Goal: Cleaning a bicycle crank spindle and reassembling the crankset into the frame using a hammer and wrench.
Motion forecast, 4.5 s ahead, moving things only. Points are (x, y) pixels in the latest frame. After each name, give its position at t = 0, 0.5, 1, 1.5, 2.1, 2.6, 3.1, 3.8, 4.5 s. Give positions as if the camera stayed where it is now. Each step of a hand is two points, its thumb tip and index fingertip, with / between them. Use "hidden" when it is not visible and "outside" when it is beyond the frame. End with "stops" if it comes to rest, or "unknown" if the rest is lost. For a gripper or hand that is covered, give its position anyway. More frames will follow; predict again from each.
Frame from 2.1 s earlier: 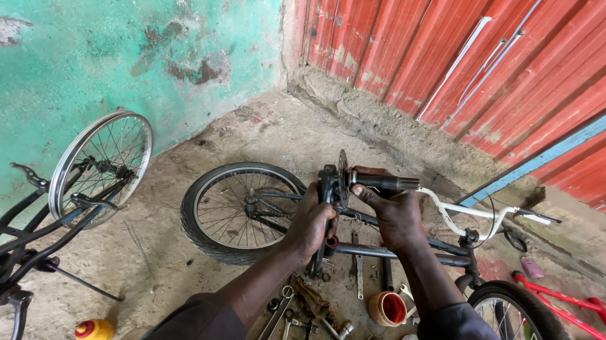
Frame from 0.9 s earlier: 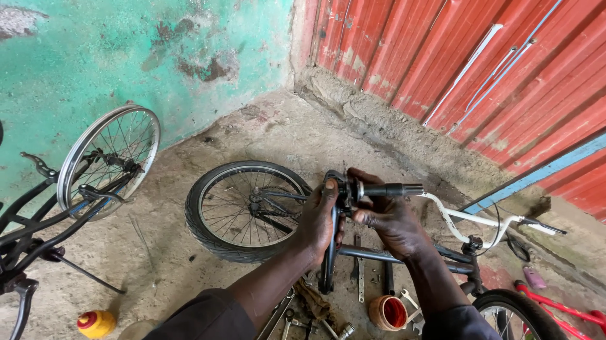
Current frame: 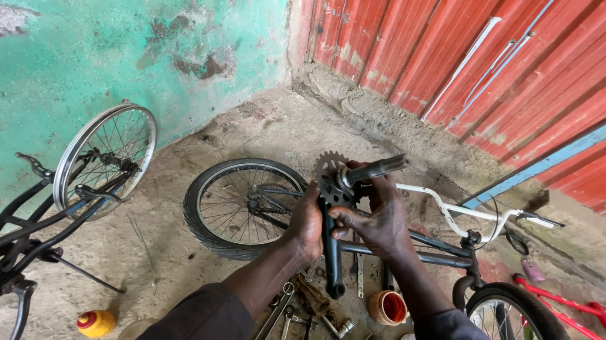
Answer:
black crank arm with sprocket and spindle: (338, 185) (340, 190) (342, 193) (343, 194) (344, 196) (348, 190) stops
left hand: (315, 175)/(341, 192) (321, 180)/(349, 203) (327, 184)/(351, 197) (330, 186)/(351, 202) (327, 184)/(353, 197) (327, 184)/(356, 191) (329, 185)/(355, 197) (328, 185)/(358, 207) (333, 185)/(357, 212)
right hand: (328, 212)/(353, 160) (335, 227)/(349, 164) (345, 211)/(350, 170) (350, 207)/(354, 174) (346, 205)/(348, 174) (347, 202)/(353, 169) (347, 209)/(348, 169) (345, 200)/(348, 170) (335, 202)/(374, 189)

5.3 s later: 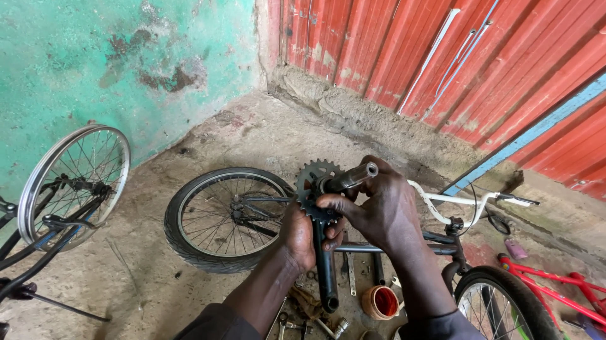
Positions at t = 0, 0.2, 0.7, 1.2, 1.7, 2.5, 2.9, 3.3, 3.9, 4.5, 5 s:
left hand: (307, 184)/(331, 199) (306, 177)/(339, 188) (304, 188)/(335, 194) (306, 187)/(334, 202) (304, 183)/(336, 196) (296, 190)/(332, 206) (299, 183)/(331, 197) (305, 186)/(337, 203) (309, 184)/(339, 200) (306, 182)/(332, 206) (311, 184)/(339, 204)
right hand: (315, 200)/(346, 199) (322, 202)/(331, 183) (321, 199)/(350, 184) (321, 203)/(353, 184) (318, 209)/(332, 182) (324, 222)/(362, 218) (321, 206)/(326, 183) (325, 218)/(328, 188) (333, 208)/(327, 180) (330, 211)/(337, 183) (331, 212)/(339, 185)

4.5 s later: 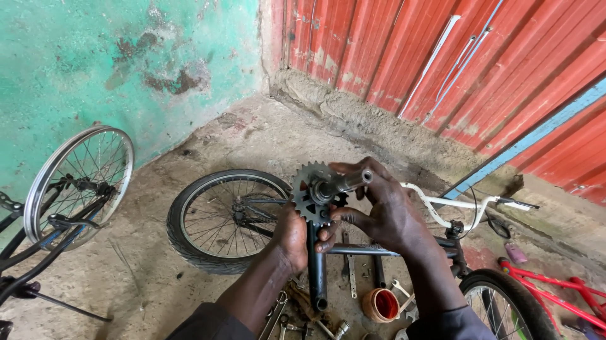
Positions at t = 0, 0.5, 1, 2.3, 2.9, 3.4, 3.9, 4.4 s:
black crank arm with sprocket and spindle: (320, 196) (325, 202) stops
left hand: (304, 184)/(331, 208) (310, 187)/(338, 206) (316, 192)/(341, 209) (313, 191)/(342, 206) (316, 191)/(344, 210) (311, 194)/(341, 209) (315, 193)/(344, 206) (309, 191)/(337, 207)

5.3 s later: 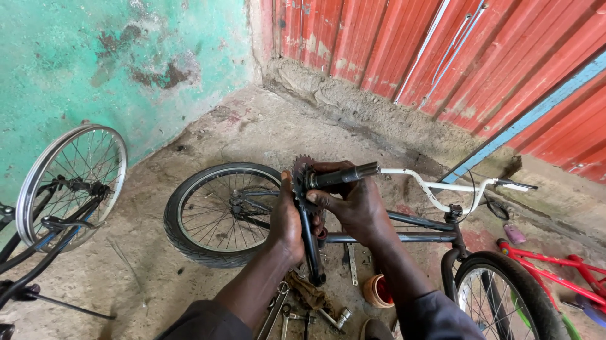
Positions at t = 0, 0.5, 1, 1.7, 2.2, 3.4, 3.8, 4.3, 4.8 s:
black crank arm with sprocket and spindle: (309, 187) (304, 194) (304, 198) (316, 194) (325, 217) (286, 260) (280, 285) (314, 274) (340, 265)
left hand: (281, 174)/(312, 195) (285, 179)/(302, 185) (289, 181)/(306, 199) (299, 179)/(311, 198) (313, 200)/(318, 215) (281, 247)/(279, 248) (272, 287)/(275, 279) (318, 273)/(309, 261) (337, 265)/(333, 256)
right hand: (307, 197)/(316, 172) (302, 200)/(308, 185) (306, 203)/(309, 190) (318, 193)/(315, 184) (331, 211)/(327, 208) (314, 255)/(314, 256) (308, 282)/(307, 281) (340, 271)/(341, 266) (363, 263)/(362, 250)

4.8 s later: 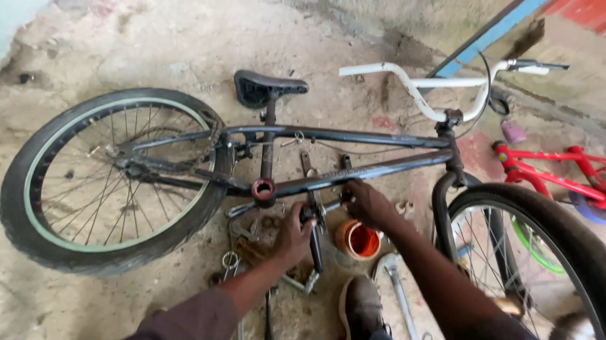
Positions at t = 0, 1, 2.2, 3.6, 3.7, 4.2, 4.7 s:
black crank arm with sprocket and spindle: (317, 215) (328, 243) (347, 239) (352, 236) (352, 235) (358, 236) (358, 236)
tub of red grease: (358, 240) (364, 248) (390, 194) stops
steel claw hammer: (395, 283) (395, 283) (395, 283) (395, 283) (395, 283) (395, 283) (406, 274)
L-shaped socket wrench: (303, 282) hidden hidden hidden hidden (308, 273) (319, 253)
dirty brown rag: (260, 255) (260, 255) (260, 255) (260, 255) (260, 255) (260, 255) (264, 242)
left hand: (312, 217)/(307, 204) (325, 247)/(319, 236) (345, 237)/(341, 231) (353, 239)/(347, 226) (354, 239)/(346, 225) (316, 281)/(305, 268) (315, 268)/(310, 260)
right hand: (347, 208)/(344, 191) (362, 224)/(378, 205) (357, 236)/(359, 230) (371, 235)/(366, 231) (370, 235)/(366, 231) (387, 287)/(404, 276) (404, 306)/(411, 305)

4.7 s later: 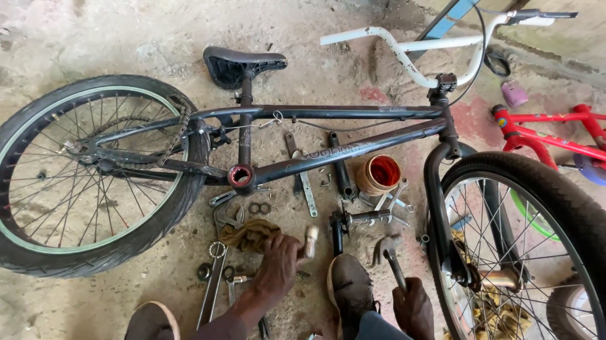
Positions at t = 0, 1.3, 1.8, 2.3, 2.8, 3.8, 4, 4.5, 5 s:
steel claw hammer: (392, 262) (509, 236) (531, 226) (463, 253) (430, 244) (451, 211) (454, 208) (433, 184) (424, 186)
L-shaped socket wrench: (309, 243) (349, 183) (353, 185) (364, 199) (373, 213) (350, 176) (351, 175) (365, 183) (357, 175)
dirty brown rag: (250, 235) (269, 230) stops
left hand: (306, 258)/(300, 250) (367, 197)/(364, 198) (374, 199)/(371, 200) (386, 217)/(369, 208) (384, 231)/(374, 234) (370, 188)/(360, 186) (371, 188)/(360, 191) (381, 199)/(373, 204) (374, 189)/(356, 188)
right hand: (399, 289)/(407, 288) (401, 269)/(398, 274) (401, 268)/(397, 274) (406, 279)/(397, 263) (415, 276)/(413, 243) (419, 246)/(403, 236) (420, 243)/(403, 236) (411, 219)/(408, 227) (414, 219)/(405, 213)

